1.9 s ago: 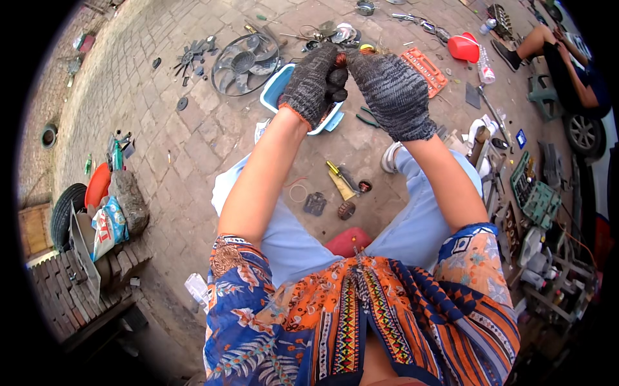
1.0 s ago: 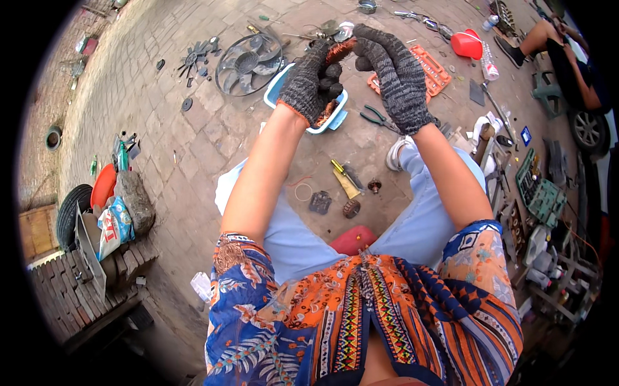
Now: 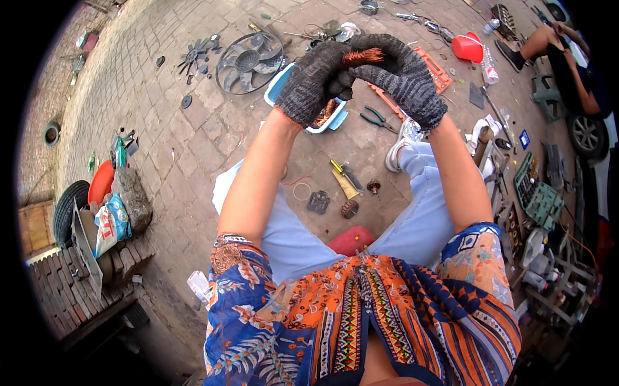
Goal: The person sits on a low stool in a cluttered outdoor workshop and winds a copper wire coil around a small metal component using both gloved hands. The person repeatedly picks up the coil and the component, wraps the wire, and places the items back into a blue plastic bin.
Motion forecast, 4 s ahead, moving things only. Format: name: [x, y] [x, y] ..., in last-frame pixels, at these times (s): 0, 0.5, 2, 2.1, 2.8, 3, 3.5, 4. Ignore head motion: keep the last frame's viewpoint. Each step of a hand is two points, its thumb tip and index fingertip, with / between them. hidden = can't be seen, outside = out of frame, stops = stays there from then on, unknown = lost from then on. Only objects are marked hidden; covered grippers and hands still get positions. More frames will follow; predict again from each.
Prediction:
left hand: [342, 55]/[351, 56] [338, 55]/[346, 49] [351, 66]/[354, 61] [350, 64]/[354, 59] [338, 60]/[347, 55] [335, 61]/[347, 59] [336, 53]/[347, 56] [350, 59]/[347, 43]
right hand: [360, 73]/[360, 44] [356, 76]/[363, 40] [384, 60]/[378, 33] [378, 70]/[375, 36] [363, 78]/[359, 45] [360, 82]/[361, 46] [363, 80]/[364, 45] [366, 70]/[367, 34]

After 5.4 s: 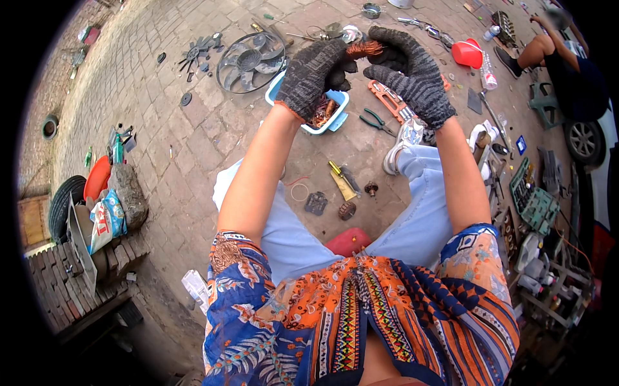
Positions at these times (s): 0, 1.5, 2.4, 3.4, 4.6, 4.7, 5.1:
copper wire coil bundle: [360, 50] [359, 57] [357, 62] [357, 70] [374, 85] [375, 82] [372, 69]
left hand: [343, 55]/[350, 51] [340, 46]/[353, 57] [339, 45]/[355, 70] [350, 56]/[358, 70] [374, 95]/[373, 70] [373, 91]/[373, 65] [371, 82]/[373, 58]
right hand: [371, 70]/[373, 38] [376, 71]/[375, 43] [370, 75]/[369, 39] [375, 75]/[373, 60] [386, 44]/[377, 50] [391, 44]/[381, 47] [409, 40]/[393, 40]

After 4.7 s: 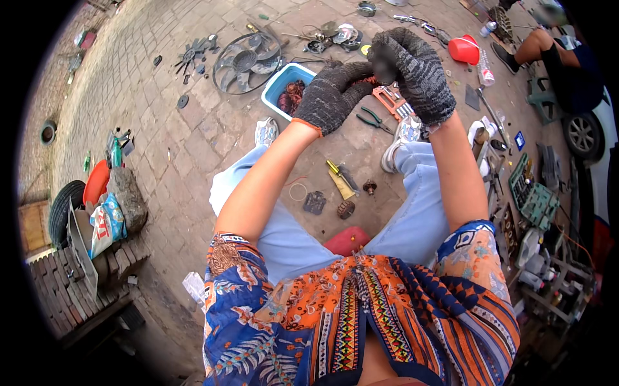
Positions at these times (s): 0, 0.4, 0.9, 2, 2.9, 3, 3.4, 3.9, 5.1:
copper wire coil bundle: [370, 80] [366, 68] [356, 59] [354, 75] [357, 71] [361, 74] [356, 77] [361, 81] [345, 83]
left hand: [368, 90]/[368, 63] [367, 80]/[368, 56] [346, 73]/[352, 49] [358, 86]/[360, 53] [368, 84]/[364, 60] [367, 87]/[364, 61] [367, 87]/[369, 72] [358, 85]/[370, 67] [341, 85]/[340, 75]
right hand: [385, 41]/[376, 45] [404, 37]/[387, 37] [375, 65]/[374, 65] [374, 54]/[360, 53] [394, 61]/[371, 51] [395, 60]/[373, 51] [376, 69]/[360, 59] [387, 65]/[370, 54] [362, 77]/[364, 67]

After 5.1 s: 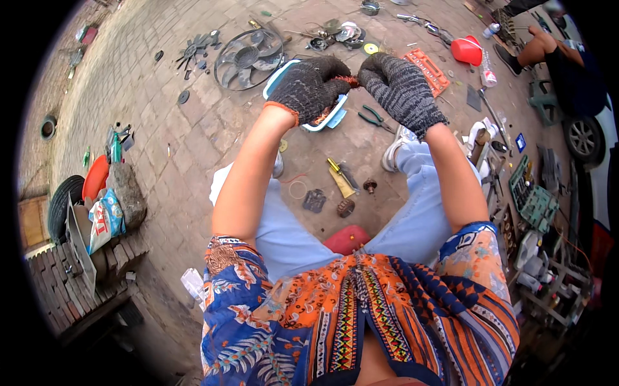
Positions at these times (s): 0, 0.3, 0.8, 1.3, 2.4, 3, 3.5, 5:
copper wire coil bundle: [348, 81] [348, 46] [370, 78] [352, 52] [358, 81] [350, 61] [356, 38] [348, 63]
left hand: [344, 83]/[343, 73] [343, 53]/[341, 43] [357, 81]/[363, 66] [345, 65]/[347, 45] [349, 86]/[353, 73] [348, 63]/[355, 55] [343, 48]/[350, 35] [347, 71]/[354, 49]
right hand: [366, 76]/[367, 65] [365, 62]/[360, 59] [391, 45]/[388, 42] [398, 45]/[389, 38] [375, 68]/[371, 58] [365, 71]/[362, 59] [362, 66]/[369, 54] [364, 60]/[360, 61]

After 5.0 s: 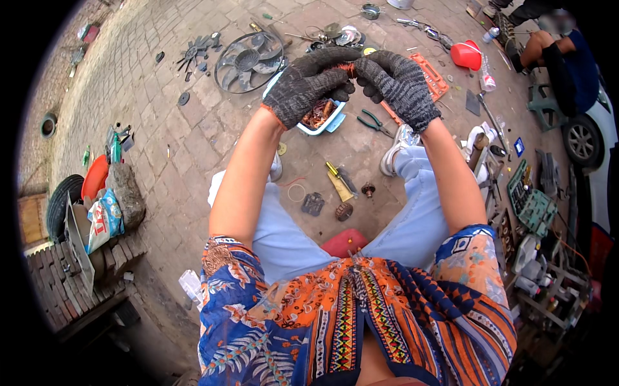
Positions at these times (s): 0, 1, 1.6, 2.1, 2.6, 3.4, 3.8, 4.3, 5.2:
copper wire coil bundle: [346, 69] [356, 48] [354, 47] [354, 39] [373, 26] [358, 86] [353, 62] [351, 57] hidden
left hand: [346, 76]/[352, 54] [354, 60]/[352, 39] [360, 66]/[353, 34] [350, 56]/[342, 42] [360, 86]/[371, 68] [343, 71]/[346, 58] [349, 71]/[351, 60] [351, 83]/[360, 50] [368, 57]/[368, 72]
right hand: [362, 65]/[358, 66] [379, 49]/[367, 55] [384, 47]/[369, 55] [374, 50]/[373, 45] [398, 38]/[390, 36] [377, 67]/[378, 70] [361, 56]/[363, 64] [376, 51]/[368, 61] [371, 52]/[368, 57]

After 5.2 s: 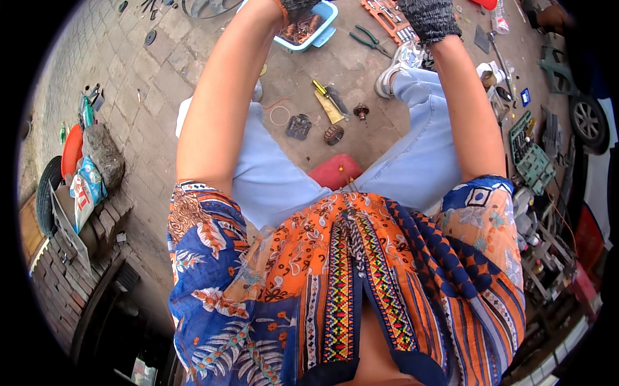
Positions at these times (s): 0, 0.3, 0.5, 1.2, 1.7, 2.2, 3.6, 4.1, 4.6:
small metal motor armature: [361, 111] [361, 111] [361, 111] [363, 120] [360, 26] hidden hidden hidden hidden
right hand: outside outside outside [372, 113]/[368, 114] [374, 35]/[372, 33] outside outside outside outside

